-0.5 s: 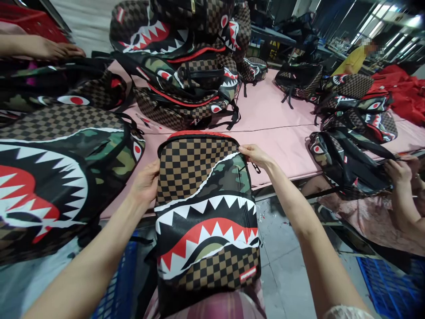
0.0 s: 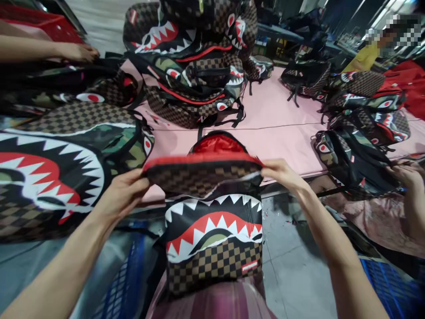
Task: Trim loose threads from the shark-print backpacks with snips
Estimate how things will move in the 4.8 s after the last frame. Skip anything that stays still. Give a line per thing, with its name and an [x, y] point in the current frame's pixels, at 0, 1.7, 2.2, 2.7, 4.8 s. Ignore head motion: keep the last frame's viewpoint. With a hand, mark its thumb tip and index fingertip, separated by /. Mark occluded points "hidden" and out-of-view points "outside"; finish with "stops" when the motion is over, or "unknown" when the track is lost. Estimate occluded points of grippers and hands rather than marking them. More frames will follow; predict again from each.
shark-print checkered backpack: [212, 217] [212, 205] [209, 205] [237, 201] [247, 204]
small black thread snips: hidden [265, 158] [267, 173] [271, 200] hidden
left hand: [155, 178]/[159, 175] [202, 175]/[201, 164] [146, 177]/[149, 174] [197, 195]/[200, 199] [205, 200]/[205, 203]
right hand: [259, 174]/[252, 174] [263, 162]/[264, 158] unknown

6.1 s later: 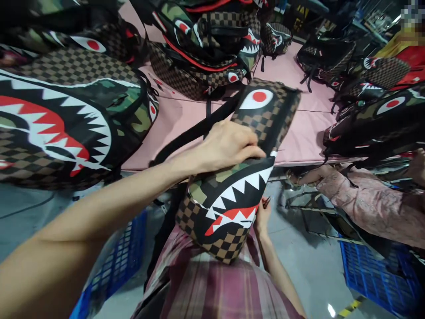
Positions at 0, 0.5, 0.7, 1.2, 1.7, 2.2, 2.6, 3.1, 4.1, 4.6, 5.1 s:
shark-print checkered backpack: [236, 173] [242, 191] [236, 195] [226, 202] [231, 197] [219, 187] [221, 186] [233, 187] [202, 184] [196, 194] [212, 196]
small black thread snips: [266, 203] [264, 199] [262, 197] [258, 189] [248, 209] [237, 233] [228, 250] [265, 243] [259, 181] [207, 253] [225, 183]
left hand: [261, 152]/[248, 156] [274, 160]/[268, 165] [260, 150]/[267, 148] [249, 158]/[269, 142] [230, 203]/[221, 238] [206, 223]/[196, 222] [214, 215]/[199, 222] [248, 230]/[250, 239] [164, 180]/[188, 199] unknown

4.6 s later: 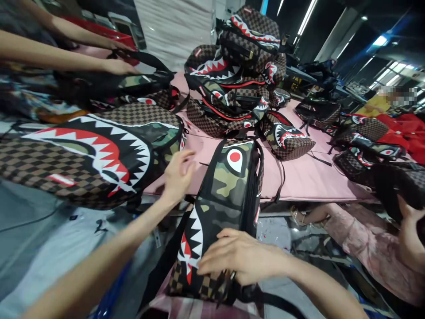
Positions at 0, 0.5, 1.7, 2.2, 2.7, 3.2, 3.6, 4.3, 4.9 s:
shark-print checkered backpack: [219, 222] [229, 226] [252, 203] [249, 207] [245, 215] [268, 157] [277, 158] [279, 161] [274, 163]
small black thread snips: [226, 284] [241, 213] [256, 280] [256, 280] [293, 209] [309, 220] [358, 170] [335, 138] [330, 143]
right hand: [228, 257]/[202, 261] [248, 213]/[244, 200] [260, 256]/[251, 258] [263, 252]/[250, 249] [282, 206]/[284, 192] [294, 204]/[295, 194] [328, 154]/[313, 155] [332, 135]/[326, 132] [320, 135]/[313, 142]

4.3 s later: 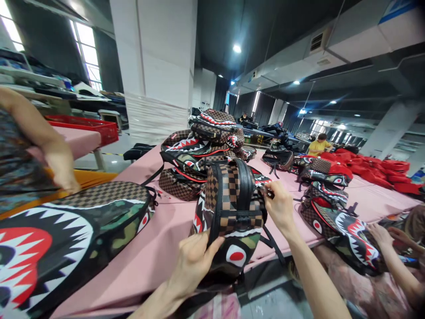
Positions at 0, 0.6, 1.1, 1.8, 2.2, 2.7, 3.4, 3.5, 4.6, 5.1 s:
shark-print checkered backpack: [231, 222] [219, 228] [217, 229] [217, 235] [216, 237] [222, 237] [222, 230] [222, 227] [221, 230] [219, 230]
small black thread snips: [269, 191] [264, 198] [277, 192] hidden hidden hidden hidden [278, 194] hidden hidden
left hand: [220, 241]/[218, 250] [220, 201]/[221, 187] [237, 228]/[239, 211] [250, 233]/[241, 205] [205, 172]/[208, 176] [222, 177]/[213, 188] unknown
right hand: [267, 190]/[262, 189] [255, 193]/[254, 199] [259, 185]/[255, 186] [222, 186]/[223, 186] [217, 175]/[227, 183] [246, 187]/[251, 194] [254, 178]/[252, 187] [261, 193]/[259, 195] [249, 217]/[247, 215] [257, 208]/[260, 192]

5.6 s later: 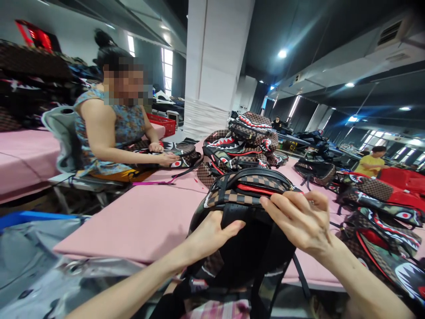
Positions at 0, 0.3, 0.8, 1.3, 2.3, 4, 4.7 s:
shark-print checkered backpack: [246, 232] [242, 233] [237, 235] [237, 235] [235, 236] [219, 275] [207, 282]
small black thread snips: hidden hidden hidden hidden [263, 217] [297, 202] [239, 256]
left hand: [243, 219]/[248, 210] [243, 220]/[246, 211] [244, 219]/[247, 208] [245, 219]/[249, 208] [245, 220]/[249, 209] [237, 178]/[247, 184] [198, 266]/[202, 276]
right hand: [278, 208]/[264, 203] [275, 206]/[258, 202] [272, 202]/[264, 202] [270, 207]/[256, 205] [265, 207]/[257, 200] [276, 203]/[273, 200] [234, 257]/[237, 246]

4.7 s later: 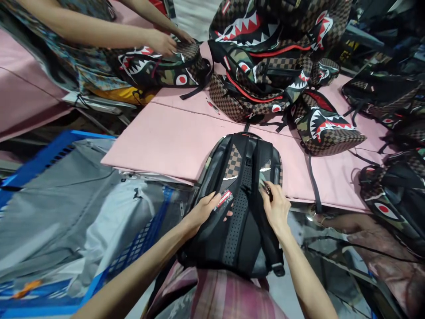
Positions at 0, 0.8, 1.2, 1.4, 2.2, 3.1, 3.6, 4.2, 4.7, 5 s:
shark-print checkered backpack: [236, 206] [232, 210] [229, 211] [229, 211] [227, 213] stops
small black thread snips: [267, 189] [231, 185] [231, 187] [232, 185] [228, 186] [224, 193] [221, 195] [235, 186] [232, 186] [231, 186]
left hand: [226, 194]/[230, 200] [211, 210]/[215, 205] [210, 209]/[213, 205] [209, 209]/[213, 205] [207, 210]/[212, 204] [211, 212]/[217, 203] [211, 214]/[217, 204] [218, 211]/[218, 204] stops
right hand: [262, 190]/[264, 180] [237, 186]/[234, 181] [237, 186]/[234, 181] [238, 185]/[234, 180] [236, 184]/[231, 181] [230, 193]/[223, 188] [224, 195]/[219, 193] [242, 182]/[236, 181] [239, 183]/[235, 182] [238, 184]/[233, 183]

